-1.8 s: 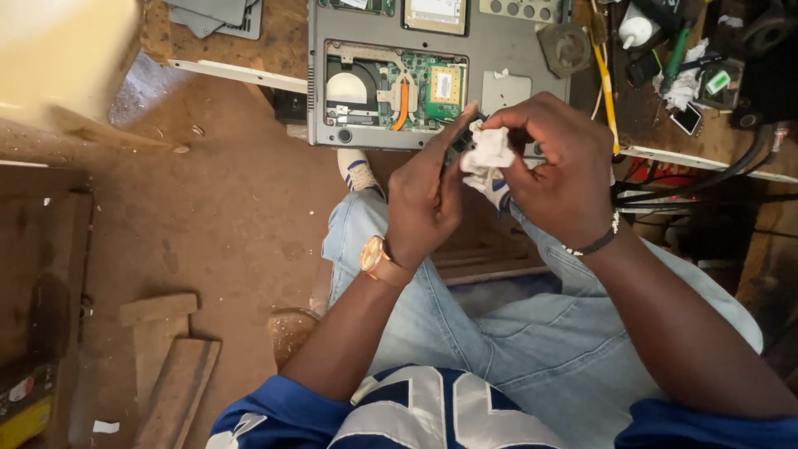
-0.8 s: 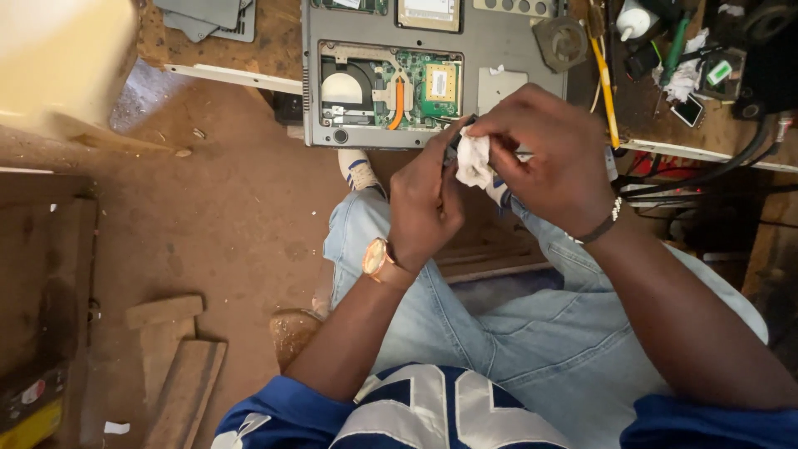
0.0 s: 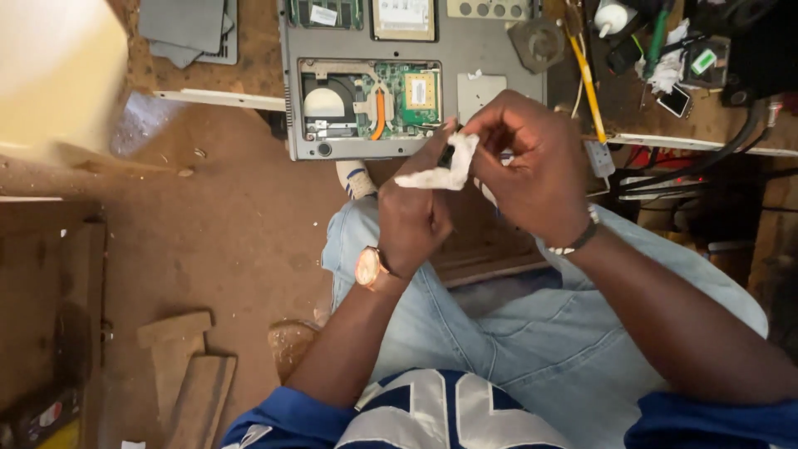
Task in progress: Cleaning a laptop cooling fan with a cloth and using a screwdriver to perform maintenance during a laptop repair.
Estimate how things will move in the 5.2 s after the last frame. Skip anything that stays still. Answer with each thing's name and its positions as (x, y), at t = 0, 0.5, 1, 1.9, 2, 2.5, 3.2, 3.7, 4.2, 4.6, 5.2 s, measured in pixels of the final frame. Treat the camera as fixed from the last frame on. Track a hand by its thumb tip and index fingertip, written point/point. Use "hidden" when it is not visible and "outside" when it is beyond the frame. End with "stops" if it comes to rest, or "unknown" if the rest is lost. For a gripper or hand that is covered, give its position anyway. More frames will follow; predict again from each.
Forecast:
black laptop cooling fan: (450, 150) (424, 140) (419, 134) (410, 131) (399, 131) (411, 134) (416, 133) (430, 143) (424, 144) (435, 149) (437, 151)
crumpled white tissue cloth: (449, 168) (503, 118) (551, 119) (460, 145) (443, 163) (455, 154) (456, 166) (459, 155) (454, 134) (460, 168) (465, 161)
left hand: (425, 192)/(445, 129) (425, 151)/(427, 118) (418, 162)/(421, 109) (404, 158)/(401, 111) (382, 152)/(380, 114) (403, 153)/(402, 93) (401, 155)/(405, 100) (430, 157)/(444, 113) (425, 157)/(432, 106) (443, 170)/(435, 106) (442, 172)/(446, 112)
right hand: (459, 137)/(464, 138) (542, 73)/(535, 70) (540, 85)/(536, 85) (441, 131)/(444, 128) (428, 158)/(426, 148) (439, 147)/(444, 143) (440, 152)/(445, 142) (450, 127)/(445, 124) (446, 124)/(454, 120) (445, 130)/(455, 137) (457, 133)/(461, 140)

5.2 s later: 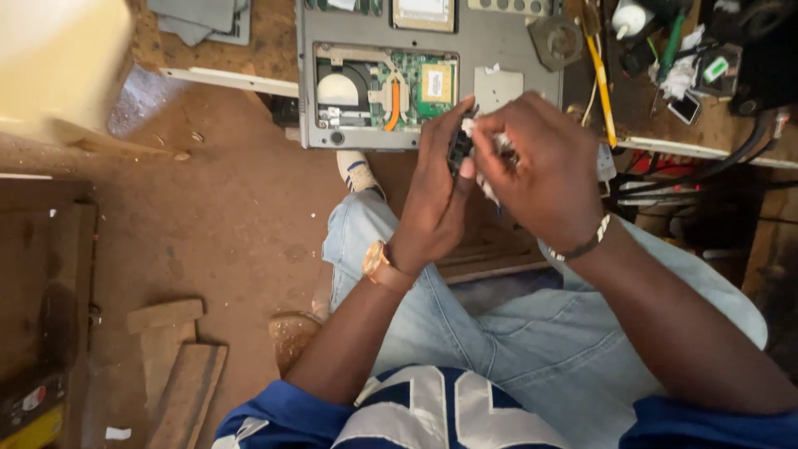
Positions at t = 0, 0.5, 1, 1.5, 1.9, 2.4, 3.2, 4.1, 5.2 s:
black laptop cooling fan: (461, 145) (470, 143) (469, 145) (454, 140) (465, 145) (463, 136) (439, 127) (446, 139) (438, 121)
crumpled white tissue cloth: (486, 156) (490, 139) (494, 142) (484, 143) (484, 172) (488, 169) (519, 147) (541, 125) (470, 166)
left hand: (467, 165)/(470, 105) (455, 173)/(472, 97) (454, 160)/(481, 107) (429, 141)/(471, 100) (458, 162)/(479, 98) (456, 168)/(457, 96) (416, 148)/(445, 86) (405, 130)/(460, 85) (409, 135)/(436, 79)
right hand: (479, 128)/(484, 134) (486, 113)/(498, 127) (504, 109)/(489, 111) (493, 111)/(494, 129) (479, 137)/(482, 139) (484, 131)/(486, 142) (519, 120)/(510, 113) (513, 115)/(518, 114) (450, 168)/(451, 149)

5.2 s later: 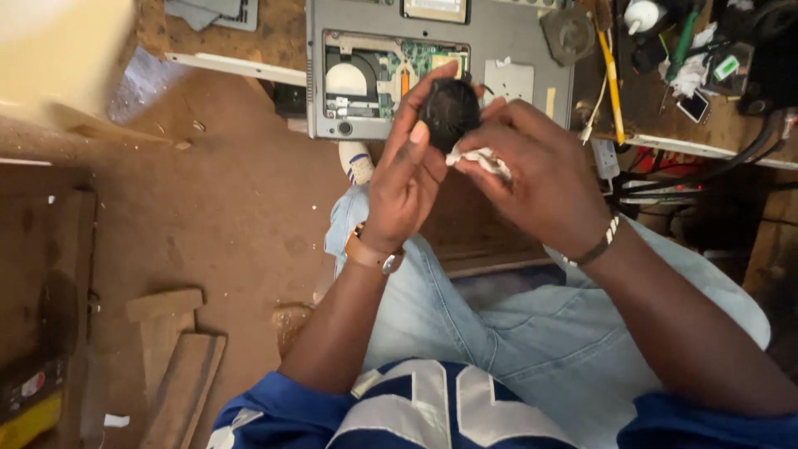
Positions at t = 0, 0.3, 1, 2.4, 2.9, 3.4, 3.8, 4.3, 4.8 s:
black laptop cooling fan: (450, 114) (451, 116) (475, 154) (475, 137) (468, 137) (479, 143) (481, 143) (477, 138) (474, 142)
crumpled white tissue cloth: (480, 160) (447, 197) (496, 147) (573, 86) (542, 128) (524, 110) (539, 116) (534, 136) (518, 156)
left hand: (422, 127)/(449, 71) (416, 130)/(451, 73) (449, 143)/(455, 184) (437, 130)/(485, 85) (423, 133)/(448, 184) (484, 150)/(492, 158) (483, 149)/(491, 165) (486, 152)/(496, 104) (490, 156)/(498, 106)
right hand: (460, 162)/(462, 142) (459, 198)/(444, 195) (487, 146)/(474, 131) (553, 74)/(564, 82) (521, 117)/(518, 107) (518, 103)/(509, 95) (526, 119)/(525, 104) (502, 136)/(503, 120) (498, 146)/(492, 138)

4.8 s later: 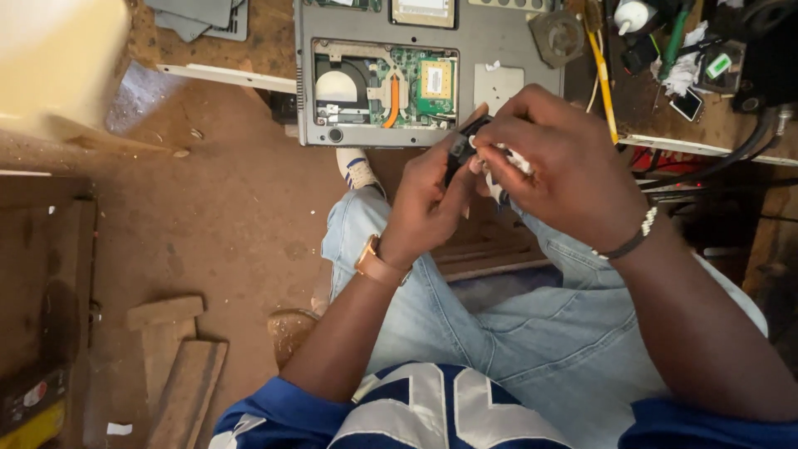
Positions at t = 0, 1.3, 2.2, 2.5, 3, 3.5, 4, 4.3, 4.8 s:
black laptop cooling fan: (463, 147) (455, 146) (455, 142) (455, 148) (461, 139) (464, 139) (474, 129) (482, 134) (471, 136)
crumpled white tissue cloth: (507, 160) (509, 161) (492, 144) (486, 153) (481, 177) (470, 163) (468, 143) (482, 159) (474, 117)
left hand: (479, 160)/(486, 110) (471, 157)/(487, 146) (466, 152)/(475, 104) (465, 158)/(472, 109) (461, 156)/(465, 101) (451, 157)/(468, 104) (450, 144)/(482, 88) (473, 163)/(481, 88) (454, 148)/(469, 87)
right hand: (487, 150)/(481, 143) (478, 154)/(466, 134) (497, 143)/(484, 125) (482, 156)/(478, 134) (470, 135)/(477, 139) (484, 140)/(492, 157) (471, 142)/(483, 154) (495, 114)/(492, 124) (477, 131)/(476, 128)

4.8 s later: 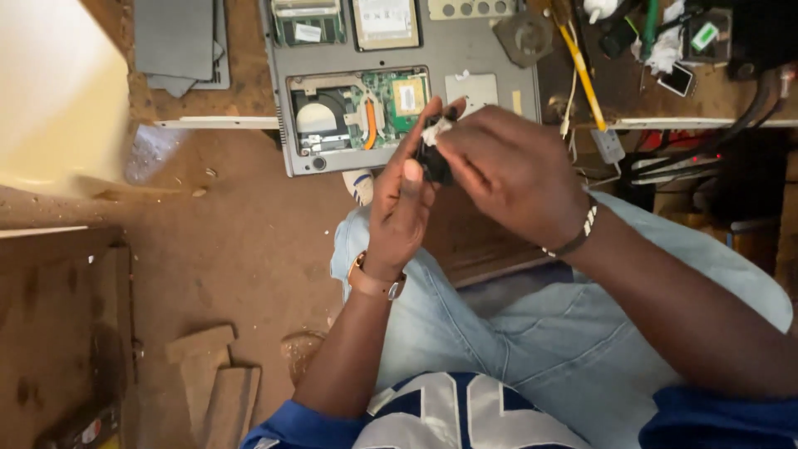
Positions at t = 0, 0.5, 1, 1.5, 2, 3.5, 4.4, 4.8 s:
black laptop cooling fan: (435, 150) (426, 145) (433, 140) (450, 162) (439, 159) (417, 168) (426, 163) (424, 161)
crumpled white tissue cloth: (438, 131) (452, 146) (431, 182) (404, 156) (438, 114) (510, 87) (517, 88) (516, 104)
left hand: (417, 165)/(430, 103) (398, 163)/(423, 99) (409, 166)/(428, 107) (424, 180)/(422, 147) (406, 160)/(426, 118) (367, 168)/(412, 118) (386, 175)/(419, 119) (392, 179)/(421, 122)
right hand: (443, 144)/(441, 141) (448, 141)/(457, 146) (441, 141)/(448, 147) (477, 131)/(421, 115) (455, 131)/(467, 129) (525, 113)/(539, 107) (514, 106)/(500, 62) (507, 116)/(506, 82)

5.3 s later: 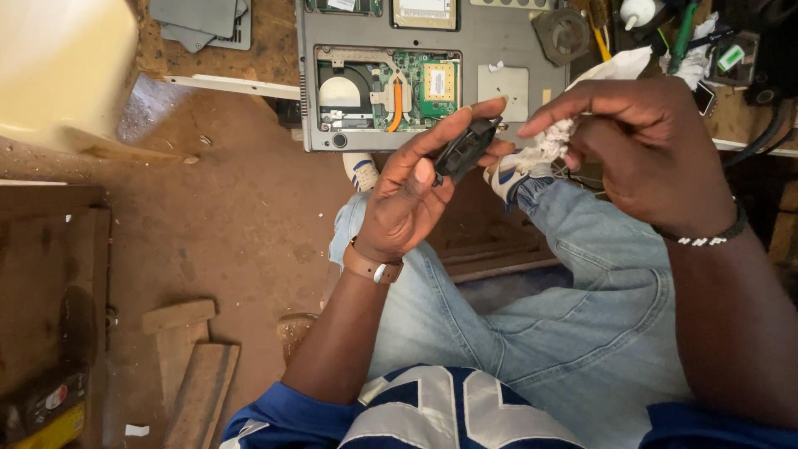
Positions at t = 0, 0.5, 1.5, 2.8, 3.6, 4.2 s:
black laptop cooling fan: (466, 148) (472, 152) (472, 150) (446, 151) (443, 150) (457, 140)
crumpled white tissue cloth: (561, 128) (550, 135) (541, 142) (492, 158) (487, 149) (497, 151)
left hand: (427, 167)/(467, 119) (447, 184)/(464, 113) (453, 183)/(470, 112) (444, 163)/(465, 137) (432, 155)/(469, 113) (442, 158)/(473, 104)
right hand: (572, 116)/(527, 132) (515, 167)/(528, 137) (493, 168)/(508, 171) (466, 176)/(463, 174) (461, 155)/(468, 142) (454, 158)/(466, 159)

